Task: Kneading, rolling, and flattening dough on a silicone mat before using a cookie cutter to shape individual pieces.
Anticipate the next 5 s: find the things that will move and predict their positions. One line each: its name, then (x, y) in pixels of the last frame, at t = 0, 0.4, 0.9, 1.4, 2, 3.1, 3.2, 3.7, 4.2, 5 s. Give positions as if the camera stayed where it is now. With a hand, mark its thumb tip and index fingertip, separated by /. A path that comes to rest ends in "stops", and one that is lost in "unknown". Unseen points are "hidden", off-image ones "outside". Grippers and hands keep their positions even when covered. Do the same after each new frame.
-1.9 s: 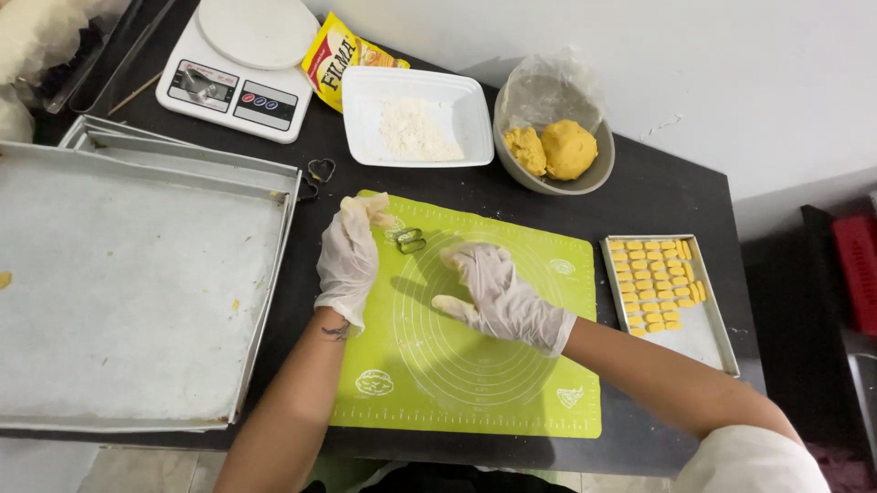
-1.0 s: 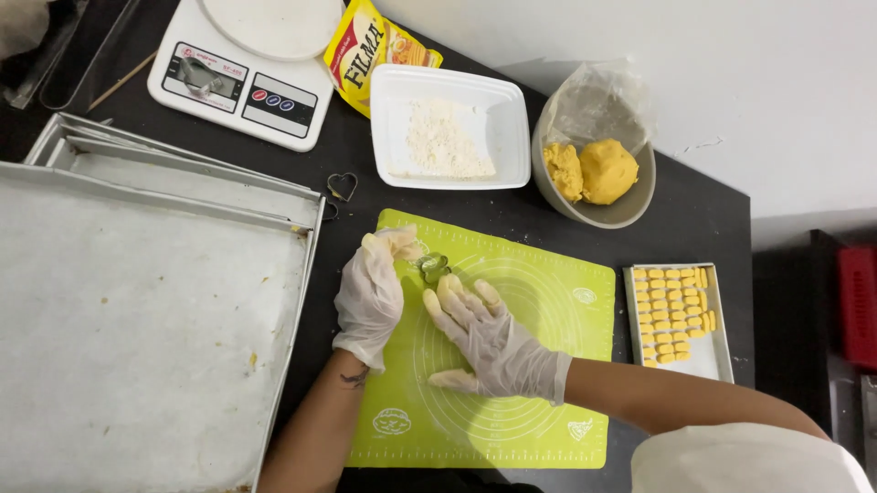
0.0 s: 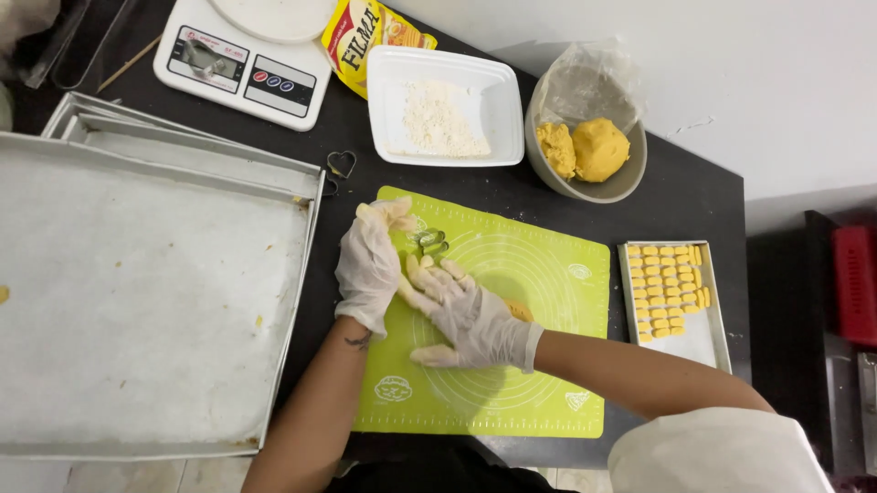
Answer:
flattened yellow dough: (518, 312) (486, 347) (490, 346) (485, 340) (485, 328) (489, 337) (492, 335) (494, 336) (524, 297) (523, 340)
left hand: (358, 207)/(406, 204) (360, 207)/(405, 202) (357, 201)/(406, 198) (356, 199)/(405, 199) (366, 203)/(410, 201) (360, 204)/(409, 205) (365, 203)/(413, 206) (372, 205)/(414, 205) (366, 205)/(413, 207) (439, 248)/(450, 217)
right hand: (411, 359)/(395, 280) (447, 320)/(462, 240) (420, 325)/(415, 246) (419, 294)/(413, 231) (467, 280)/(514, 226) (442, 309)/(461, 227) (440, 306)/(460, 222) (444, 286)/(467, 209) (420, 348)/(427, 259) (597, 280)/(561, 227)

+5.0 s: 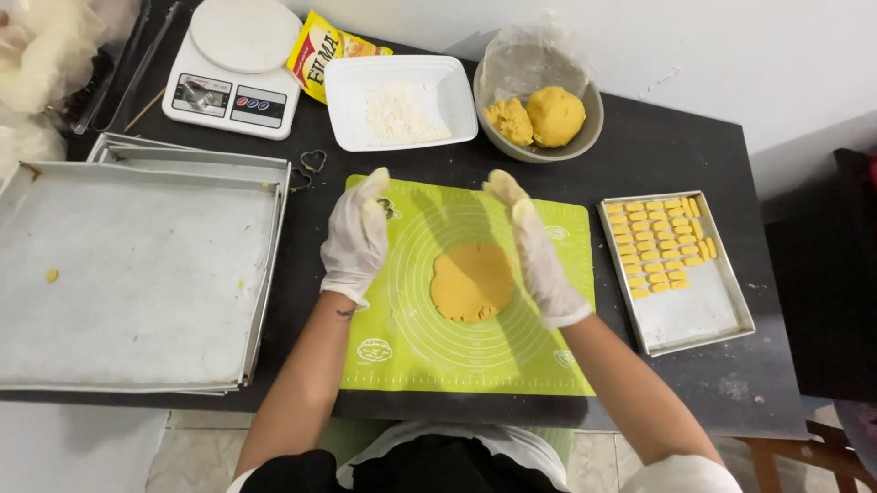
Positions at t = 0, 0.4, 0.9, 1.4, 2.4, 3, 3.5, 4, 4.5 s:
flattened yellow dough: (471, 281) (472, 268) (478, 262) (479, 264) (476, 272) (469, 266) (472, 267) (493, 294) (481, 283)
left hand: (376, 203)/(392, 180) (546, 321)/(570, 277) (540, 344)/(576, 293) (552, 352)/(580, 288) (555, 310)/(540, 235) (558, 307)/(551, 238) (568, 296)/(560, 234) (480, 244)/(471, 204) (411, 252)/(413, 217)
right hand: (519, 209)/(495, 176) (576, 283)/(599, 244) (593, 279)/(619, 244) (605, 280)/(622, 242) (616, 279)/(629, 247) (596, 280)/(612, 243) (592, 277)/(608, 245) (546, 290)/(560, 244) (410, 263)/(423, 207)

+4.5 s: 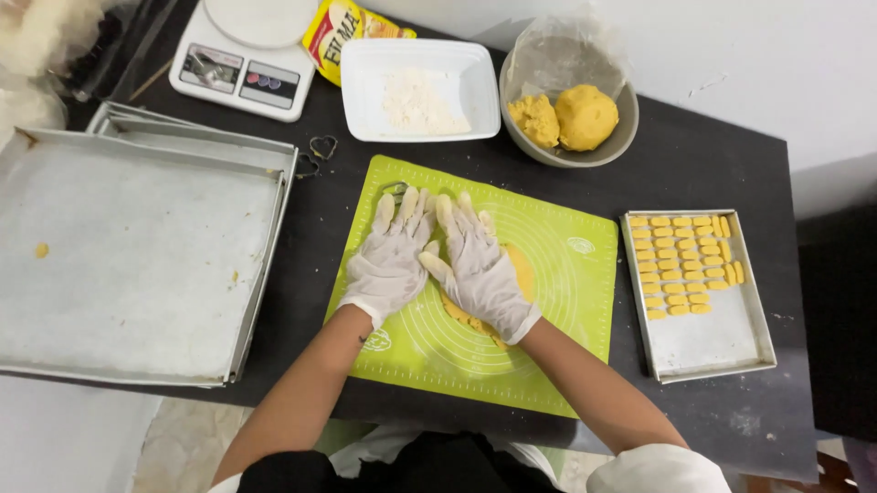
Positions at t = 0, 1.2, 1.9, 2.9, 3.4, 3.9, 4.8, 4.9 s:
flattened yellow dough: (491, 292) (487, 276) (484, 283) (492, 275) (478, 301) (482, 300) (495, 270) (497, 270)
left hand: (421, 250)/(426, 213) (434, 250)/(433, 202) (434, 247)/(430, 199) (384, 206)/(382, 172) (421, 227)/(401, 176) (422, 229)/(402, 177) (349, 197)/(360, 161) (350, 192)/(360, 160)
right hand: (418, 265)/(437, 207) (428, 331)/(424, 260) (437, 298)/(447, 230) (373, 293)/(380, 221) (427, 252)/(462, 184) (426, 246)/(456, 181) (374, 283)/(386, 208) (375, 278)/(387, 204)

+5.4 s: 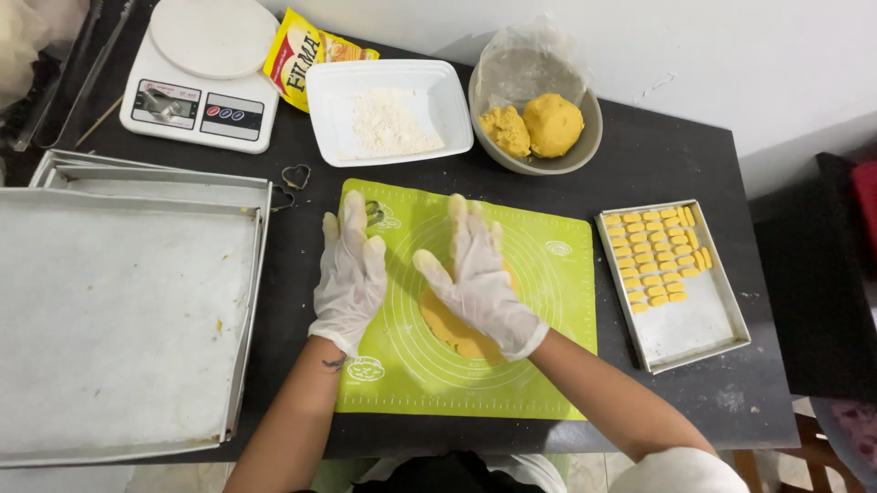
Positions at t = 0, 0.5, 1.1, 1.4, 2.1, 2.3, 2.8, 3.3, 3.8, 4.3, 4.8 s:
flattened yellow dough: (463, 320) (468, 308) (483, 326) stops
double oblong metal cookie cutter: (373, 212) (373, 212) (373, 212) (373, 212) (443, 278) (451, 292) (448, 290) (450, 290) (450, 285) (444, 284) (442, 285)
left hand: (375, 242)/(357, 199) (404, 248)/(370, 199) (432, 284)/(420, 230) (418, 287)/(401, 239) (456, 294)/(439, 265) (463, 305)/(449, 280) (457, 302)/(447, 277) (458, 309)/(446, 275) (448, 301)/(442, 276) stops
right hand: (414, 261)/(451, 202) (436, 308)/(474, 231) (523, 288)/(542, 252) (523, 292)/(539, 252) (528, 290)/(544, 253) (529, 288)/(545, 252) (528, 284)/(542, 249) (548, 281)/(550, 251) (462, 294)/(459, 265) (455, 287)/(450, 261) (454, 289)/(450, 262)

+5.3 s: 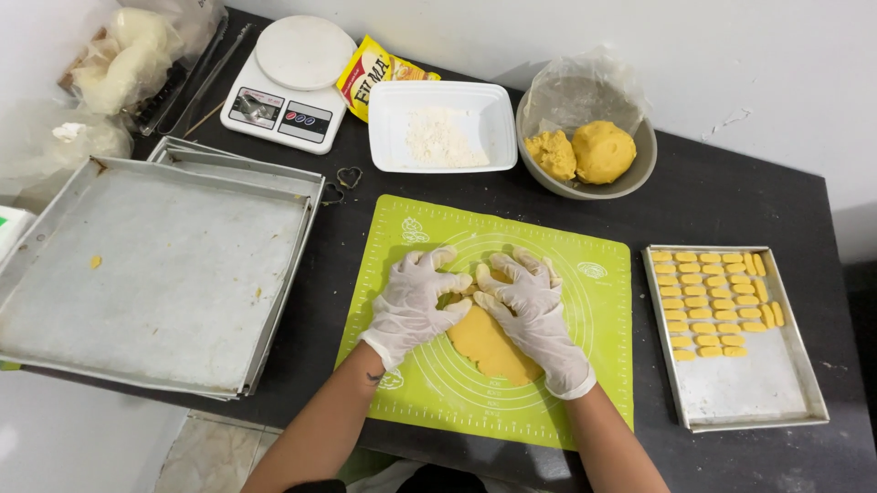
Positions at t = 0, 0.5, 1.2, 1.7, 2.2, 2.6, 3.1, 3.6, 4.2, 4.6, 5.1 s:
double oblong metal cookie cutter: (466, 290) (466, 290) (473, 295) (474, 297) (483, 298) (467, 277) (459, 275) (446, 266) (543, 326) (688, 425) (696, 428)
small metal tray of cookies: (733, 337) (733, 337) (733, 337) (733, 337) (733, 337) (733, 337) (739, 337) (698, 376) (662, 398) (650, 389) (650, 389)
left hand: (468, 305)/(470, 289) (466, 307)/(467, 292) (453, 294)/(463, 290) (455, 292)/(460, 290) (475, 299)/(472, 291) (462, 277)/(465, 267) (449, 267)/(453, 259) (434, 259)/(444, 243) (541, 344)/(542, 300) (686, 446)/(680, 408) (680, 433)/(694, 419)
right hand: (476, 300)/(473, 273) (475, 300)/(471, 276) (484, 279)/(482, 269) (486, 278)/(481, 279) (494, 285)/(489, 283) (546, 283)/(540, 275) (661, 383)/(686, 381) (612, 416)/(628, 460) (610, 446)/(612, 456) (728, 479)/(729, 448) (723, 445)/(718, 418)

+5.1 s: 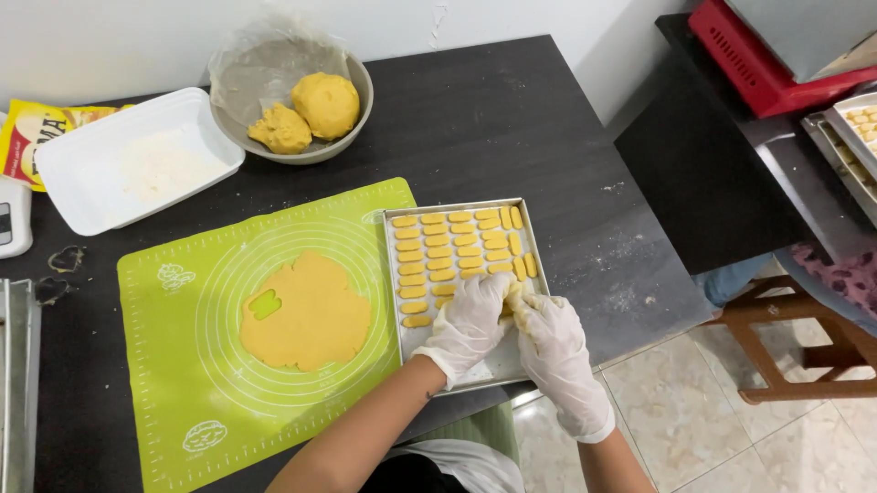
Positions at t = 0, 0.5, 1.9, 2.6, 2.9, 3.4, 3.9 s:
double oblong metal cookie cutter: (508, 307) (504, 308) (505, 305) (514, 306) (513, 306) (506, 295) (452, 272)
left hand: (511, 316)/(510, 299) (501, 317)/(501, 289) (512, 315)/(502, 279) (494, 297)/(507, 288) (495, 299)/(506, 286) (521, 310)/(503, 271) (467, 290)/(435, 251)
right hand: (527, 310)/(511, 289) (519, 315)/(506, 301) (527, 320)/(512, 302) (526, 330)/(509, 316) (525, 332)/(509, 317) (536, 320)/(550, 302) (501, 322)/(522, 296)

